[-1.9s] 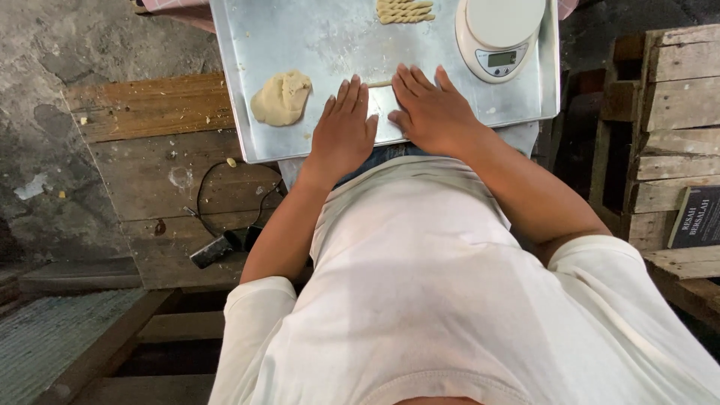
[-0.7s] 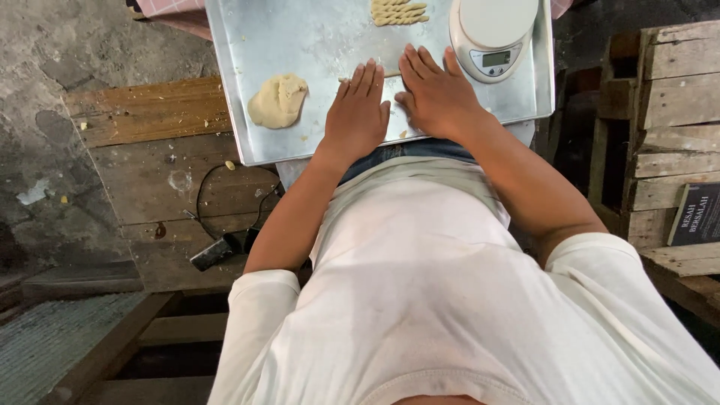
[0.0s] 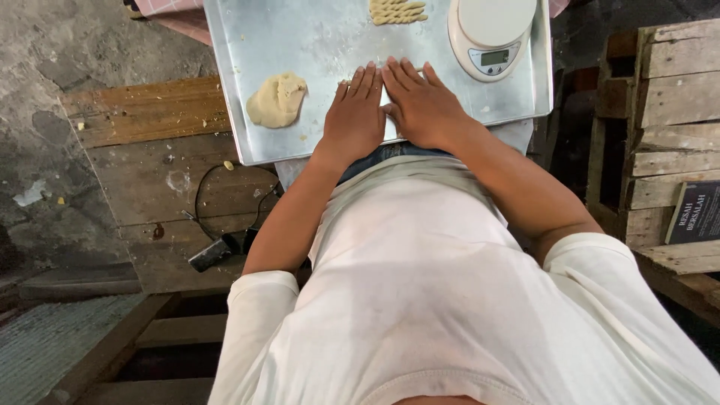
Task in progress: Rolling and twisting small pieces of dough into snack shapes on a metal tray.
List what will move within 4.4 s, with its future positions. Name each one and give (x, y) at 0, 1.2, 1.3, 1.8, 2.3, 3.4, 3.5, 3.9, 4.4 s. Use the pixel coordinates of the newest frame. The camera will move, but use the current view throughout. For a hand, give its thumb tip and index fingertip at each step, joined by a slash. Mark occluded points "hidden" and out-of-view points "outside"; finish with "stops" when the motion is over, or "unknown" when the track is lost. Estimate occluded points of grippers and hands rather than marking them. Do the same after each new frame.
left hand: (381, 106)/(380, 72) (381, 120)/(370, 88) (382, 117)/(371, 83) (387, 108)/(375, 77) (386, 108)/(375, 76) (373, 120)/(357, 88) (372, 120)/(357, 89) (364, 119)/(353, 81) (360, 122)/(348, 90)
right hand: (386, 104)/(384, 68) (409, 110)/(410, 76) (406, 107)/(406, 70) (389, 104)/(387, 72) (390, 94)/(391, 59) (409, 111)/(411, 76) (410, 111)/(411, 76) (417, 112)/(421, 75) (420, 114)/(424, 78)

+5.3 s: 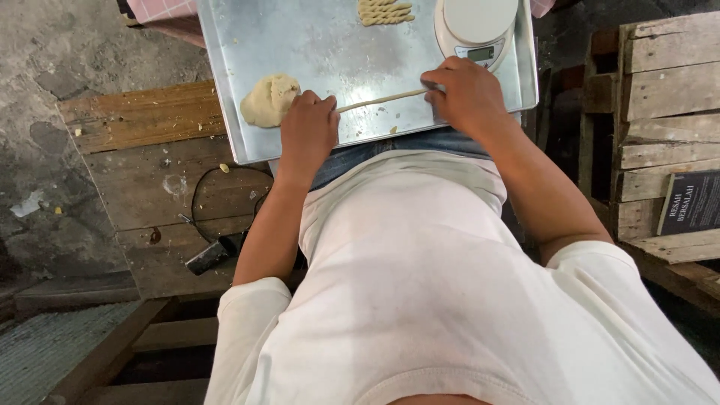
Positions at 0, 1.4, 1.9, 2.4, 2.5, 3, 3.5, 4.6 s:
thin dough strand: (382, 99) (379, 114) (396, 109) (392, 109) (390, 109) stops
left hand: (333, 113)/(333, 108) (372, 108)/(377, 91) (379, 96)/(383, 103) (375, 117)/(373, 117) (369, 114)/(370, 116) (368, 113)/(372, 110) (373, 114)/(370, 120) (364, 109)/(368, 108)
right hand: (430, 93)/(424, 82) (389, 116)/(385, 116) (419, 117)/(413, 116) (411, 107)/(410, 102) (411, 105)/(407, 101) (413, 106)/(408, 103) (406, 96)/(429, 118) (405, 98)/(427, 124)

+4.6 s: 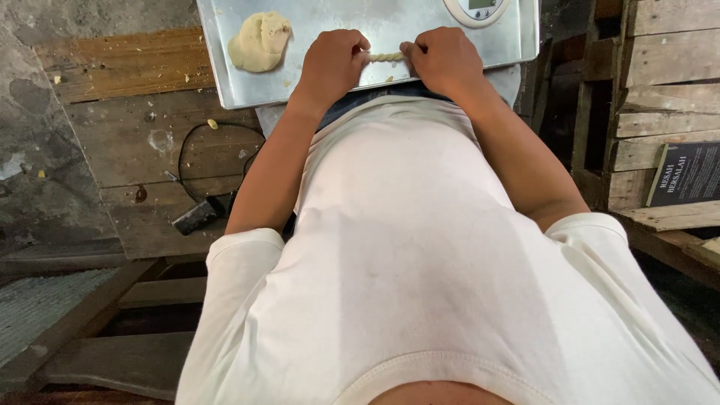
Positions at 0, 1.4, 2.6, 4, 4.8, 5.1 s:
left hand: (363, 55)/(366, 55) (355, 68)/(360, 79) (354, 63)/(359, 75) unknown
right hand: (405, 44)/(427, 72) (413, 50)/(406, 55) (413, 52)/(399, 52) unknown

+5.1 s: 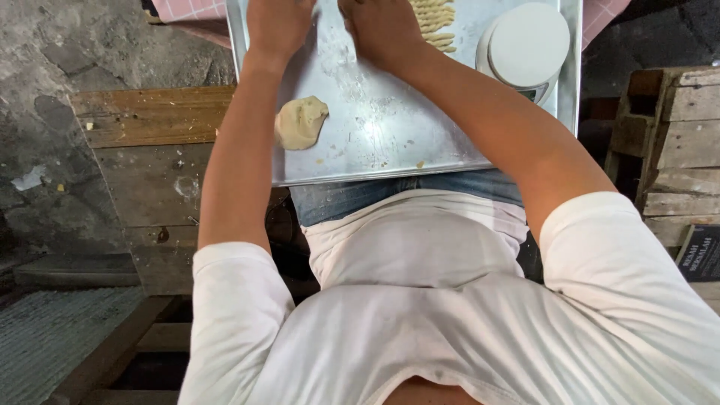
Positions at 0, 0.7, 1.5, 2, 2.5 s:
large dough lump: (300, 123) (300, 123) (303, 131) (313, 145) (313, 145)
small dough piece: hidden hidden (320, 113) (394, 134) (415, 151)
left hand: (319, 2)/outside (321, 101)/(307, 72) (316, 133)/(312, 110) (335, 134)/(308, 87) (408, 150)/(411, 144)
right hand: (354, 11)/(357, 21) (369, 5)/(378, 17) (326, 117)/(316, 117) (399, 123)/(401, 127) (415, 154)/(407, 140)

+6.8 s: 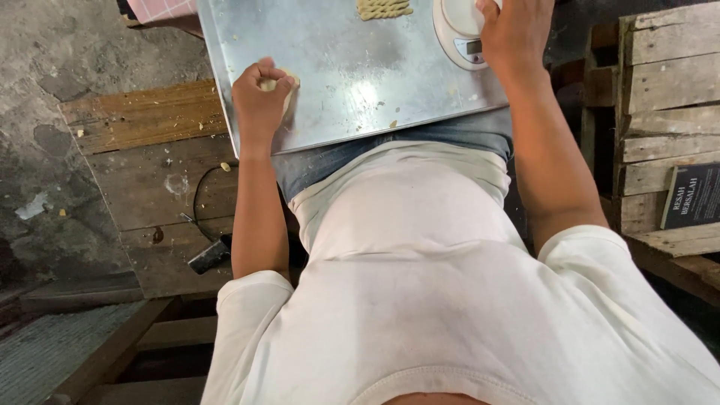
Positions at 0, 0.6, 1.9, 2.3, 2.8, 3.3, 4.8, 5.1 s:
left hand: (289, 80)/(286, 77) (277, 89)/(285, 70) (284, 79)/(286, 68) stops

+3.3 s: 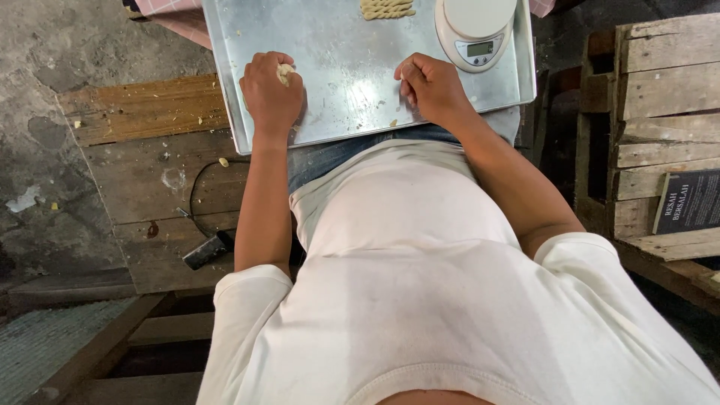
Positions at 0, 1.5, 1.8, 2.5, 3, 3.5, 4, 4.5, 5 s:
small dough piece: hidden hidden (410, 59) (401, 75) (407, 72) (407, 77) (402, 74) hidden hidden
right hand: (409, 66)/(399, 83) (402, 73)/(396, 82) (410, 69)/(395, 51) (406, 76)/(392, 65) (400, 71)/(394, 70) (409, 64)/(398, 74) (396, 78)/(393, 81) (398, 80)/(379, 65) (302, 33)/outside

